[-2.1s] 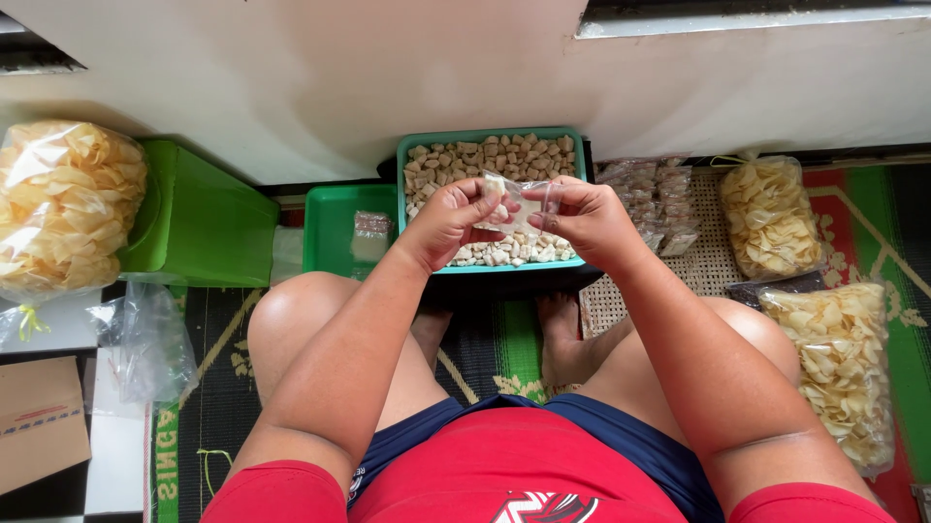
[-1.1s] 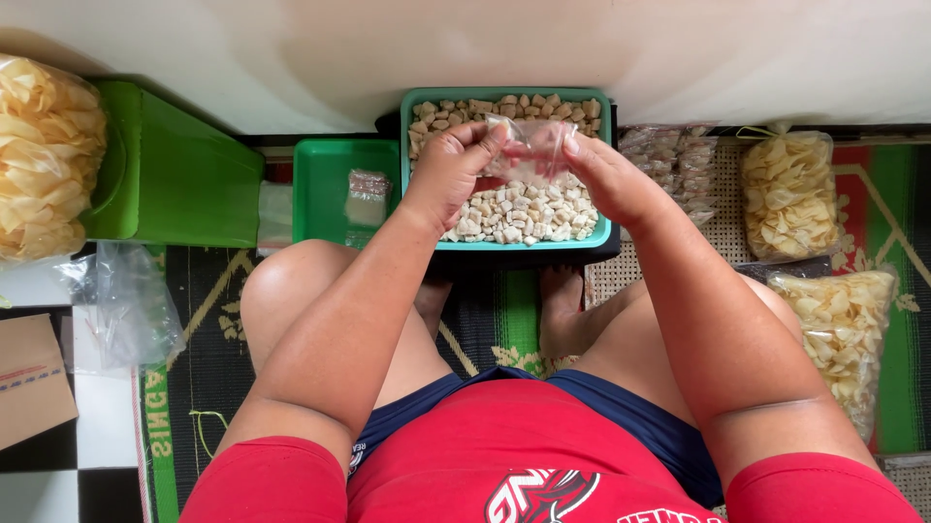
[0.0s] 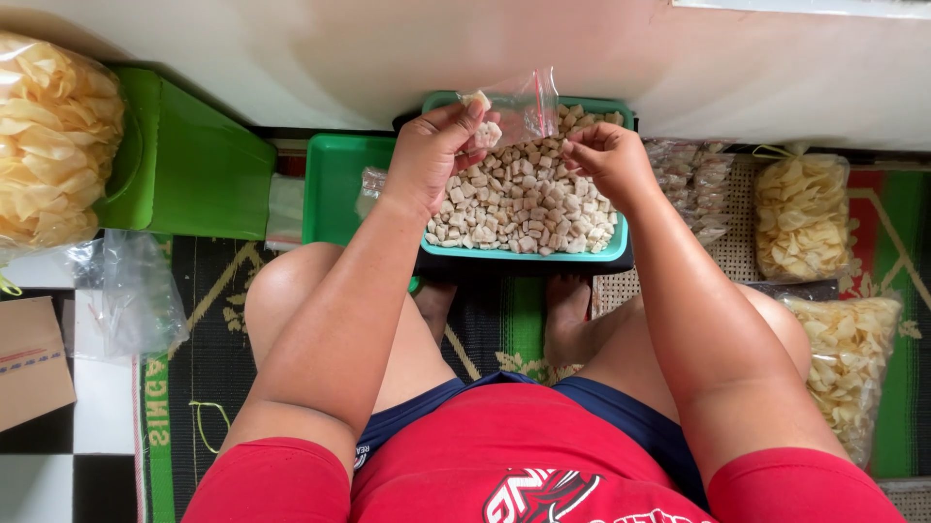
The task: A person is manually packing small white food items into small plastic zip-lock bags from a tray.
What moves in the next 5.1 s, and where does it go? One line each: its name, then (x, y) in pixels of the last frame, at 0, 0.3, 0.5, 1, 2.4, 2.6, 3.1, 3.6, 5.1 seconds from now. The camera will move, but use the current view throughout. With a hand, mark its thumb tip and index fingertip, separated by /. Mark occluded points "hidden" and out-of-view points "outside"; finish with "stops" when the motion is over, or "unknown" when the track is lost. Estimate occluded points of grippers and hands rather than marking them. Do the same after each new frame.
small clear zip-lock bag: (514, 110) (526, 121) (539, 132) (562, 163) (556, 165) (558, 167) (556, 171) (553, 173) (506, 116)
small white food piece: hidden (580, 129) (589, 140) (570, 171) hidden hidden hidden hidden hidden
left hand: (481, 105)/(489, 106) (499, 110)/(495, 114) (515, 118)/(510, 124) (553, 150)/(549, 150) (540, 139)/(539, 147) (542, 143)/(541, 150) (541, 147)/(540, 152) (531, 140)/(539, 156) (478, 95)/(487, 100)
right hand: (563, 145)/(569, 148) (588, 135)/(588, 121) (595, 145)/(601, 126) (582, 172)/(591, 157) (571, 187)/(558, 176) (576, 189)/(558, 178) (573, 192)/(551, 173) (567, 194)/(543, 185) (596, 185)/(591, 195)

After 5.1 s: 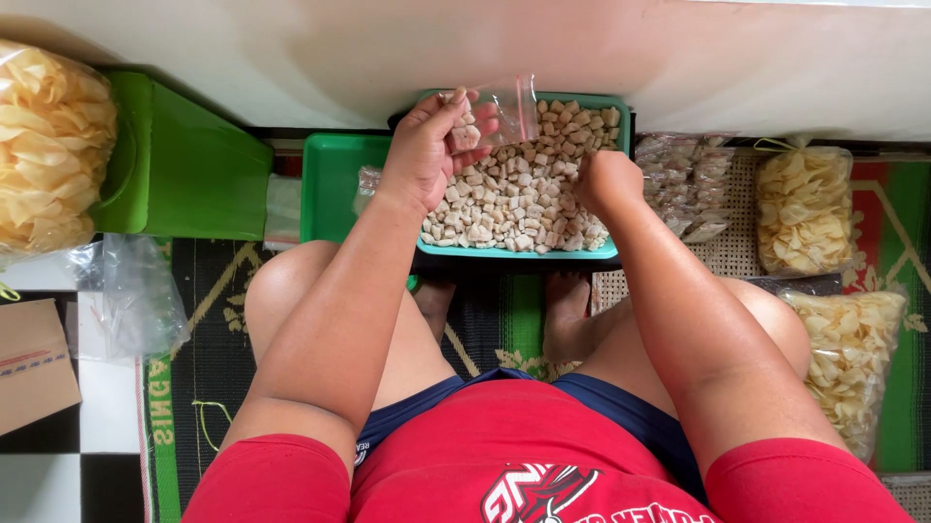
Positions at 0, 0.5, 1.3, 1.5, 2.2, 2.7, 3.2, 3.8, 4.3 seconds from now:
small clear zip-lock bag: (496, 115) (522, 141) (554, 168) (552, 169) (552, 180) (547, 181) (516, 144) (533, 158) (540, 167)
small white food piece: hidden (583, 133) (569, 172) (567, 173) (547, 197) (535, 200) (510, 164) (523, 176) (525, 184)
left hand: (466, 95)/(477, 99) (490, 99)/(507, 119) (558, 173)/(543, 152) (556, 168)/(537, 149) (552, 163)/(537, 153) (545, 161)/(534, 151) (506, 132)/(498, 118) (528, 138)/(518, 127) (534, 144)/(525, 135)
right hand: (592, 182)/(587, 192) (589, 129)/(592, 121) (581, 171)/(589, 162) (576, 177)/(582, 170) (569, 200)/(569, 196) (567, 208)/(562, 207) (604, 140)/(599, 136) (555, 187)/(542, 170) (543, 210)/(527, 177)

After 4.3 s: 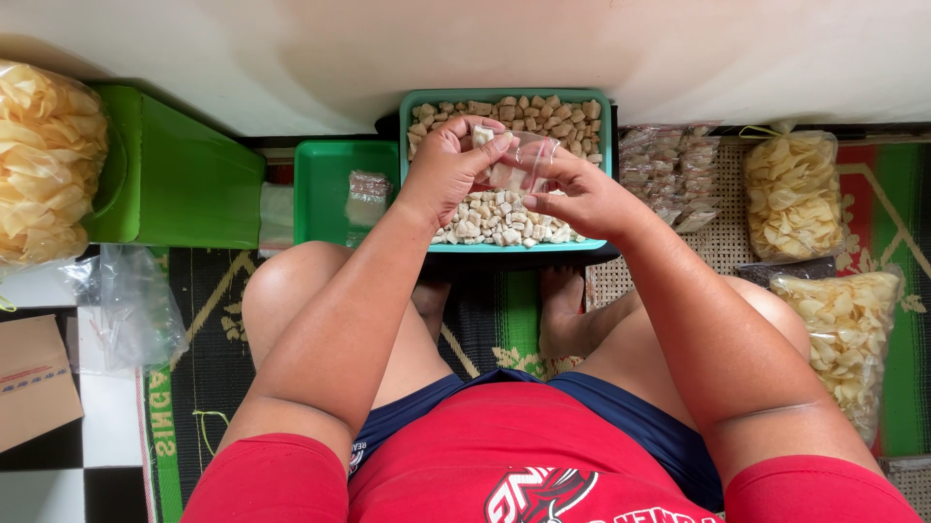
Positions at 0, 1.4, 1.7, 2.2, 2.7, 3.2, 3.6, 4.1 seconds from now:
small clear zip-lock bag: (515, 158) (478, 115) (472, 108) (459, 111) (471, 115) (501, 137) (525, 157) (526, 153)
small white food piece: (502, 176) (472, 132) (466, 127) (452, 129) (462, 134) (496, 157) (520, 177) hidden
small white food piece: hidden hidden hidden hidden hidden (551, 134) (549, 157) (534, 145)
left hand: (509, 136)/(500, 128) (458, 99)/(451, 93) (450, 95)/(446, 93) (436, 98)/(431, 98) (441, 91)/(444, 98) (475, 110)/(477, 115) (509, 131)/(508, 131) (530, 149)/(512, 125)
right hand: (519, 199)/(503, 169) (573, 128)/(570, 125) (546, 160)/(543, 156) (514, 160)/(500, 148) (516, 122)/(518, 115) (551, 137)/(561, 122) (554, 158)/(555, 143) (546, 156)/(548, 149)

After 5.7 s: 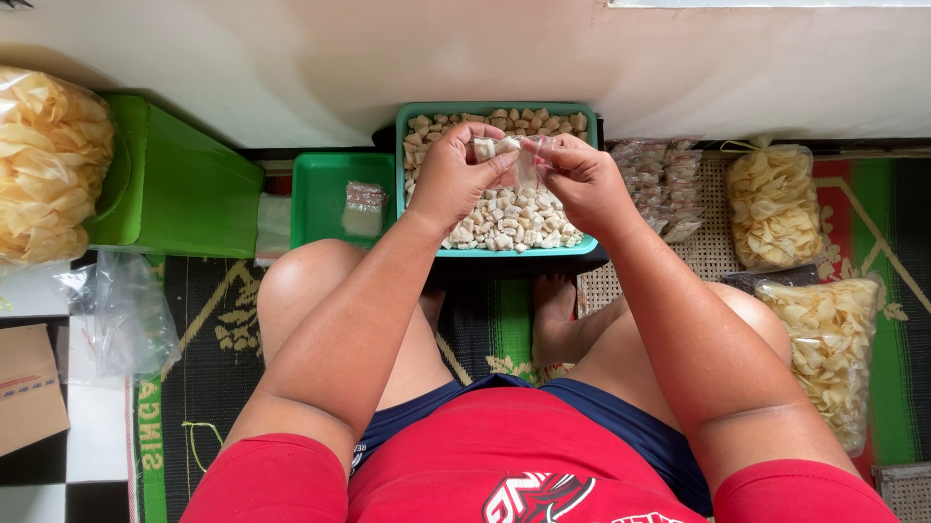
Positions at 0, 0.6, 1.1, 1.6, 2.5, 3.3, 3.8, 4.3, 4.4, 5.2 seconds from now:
small clear zip-lock bag: (514, 161) (514, 158) (509, 158) (469, 125) (477, 131) (465, 132) stops
small white food piece: (508, 145) (504, 141) (501, 141) (459, 107) (468, 115) (455, 116) stops
left hand: (509, 153)/(496, 134) (506, 142)/(496, 130) (495, 138)/(486, 125) (457, 110)/(448, 100) (463, 112)/(457, 108) (448, 115)/(443, 110) stops
right hand: (541, 169)/(526, 146) (538, 170)/(519, 156) (528, 176)/(520, 177) (581, 132)/(574, 125) (542, 182)/(540, 171) (521, 177)/(519, 173) (522, 178)/(522, 170) (537, 170)/(527, 165) (533, 174)/(527, 171) (525, 163)/(525, 146)

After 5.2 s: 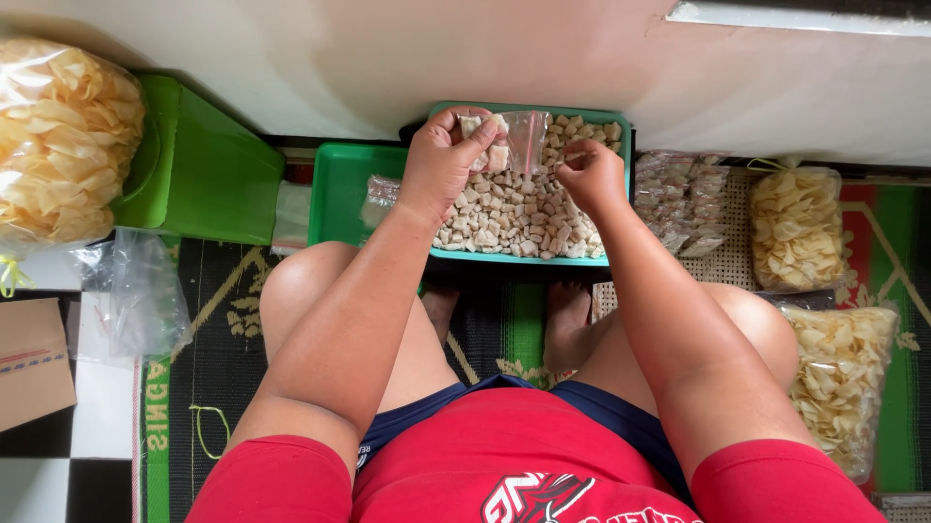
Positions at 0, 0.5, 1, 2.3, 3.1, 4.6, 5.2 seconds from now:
small clear zip-lock bag: (506, 142) (540, 154) (572, 175) (573, 180) (576, 182) (555, 176) (548, 168)
small white food piece: (498, 158) (532, 172) (564, 192) hidden hidden hidden hidden
small white food piece: (499, 123) (535, 137) hidden hidden hidden hidden hidden
small white food piece: hidden (585, 154) (590, 174) (579, 182) hidden hidden hidden
left hand: (493, 122)/(485, 116) (529, 133)/(522, 128) (564, 156)/(556, 149) (572, 168)/(561, 154) (584, 176)/(565, 152) (544, 146)/(520, 126) (547, 149)/(503, 115)
right hand: (561, 171)/(561, 154) (600, 161)/(604, 153) (597, 177)/(604, 166) (587, 182)/(592, 179) (584, 189)/(590, 189) (574, 187)/(574, 186) (567, 180)/(563, 172)

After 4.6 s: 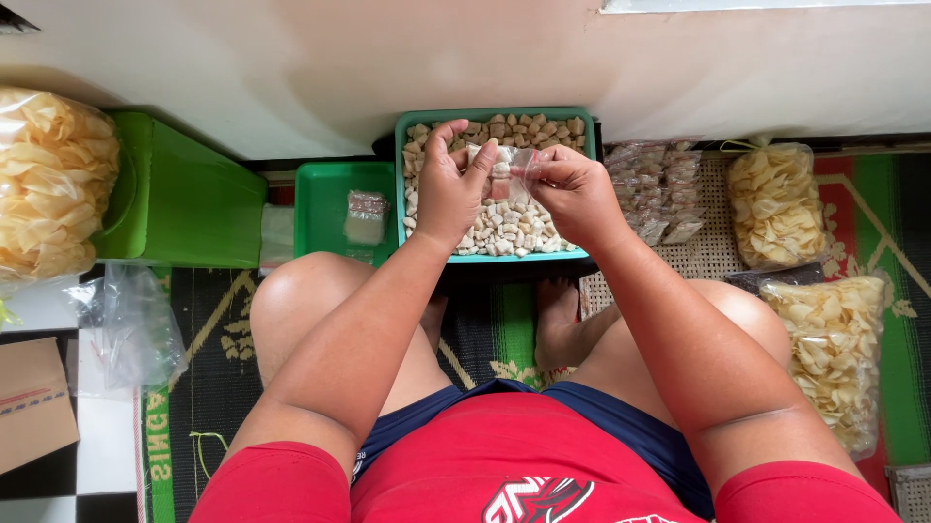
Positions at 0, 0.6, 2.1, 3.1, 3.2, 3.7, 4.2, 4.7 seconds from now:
small clear zip-lock bag: (503, 171) (495, 164) (440, 129) (438, 130) (441, 129) (473, 138) (509, 147) (510, 145)
small white food piece: hidden hidden hidden hidden hidden (519, 141) (537, 156) (527, 153)
left hand: (489, 143)/(466, 127) (492, 146)/(448, 118) (411, 108)/(402, 108) (422, 118)/(396, 102) (428, 122)/(394, 100) (465, 132)/(429, 100) (507, 144)/(475, 105) (508, 138)/(477, 101)
right hand: (521, 179)/(520, 179) (513, 174)/(508, 166) (479, 202)/(472, 194) (449, 165)/(456, 159) (465, 143)/(466, 136) (519, 144)/(525, 127) (535, 153)/(540, 142) (540, 154)/(541, 142)

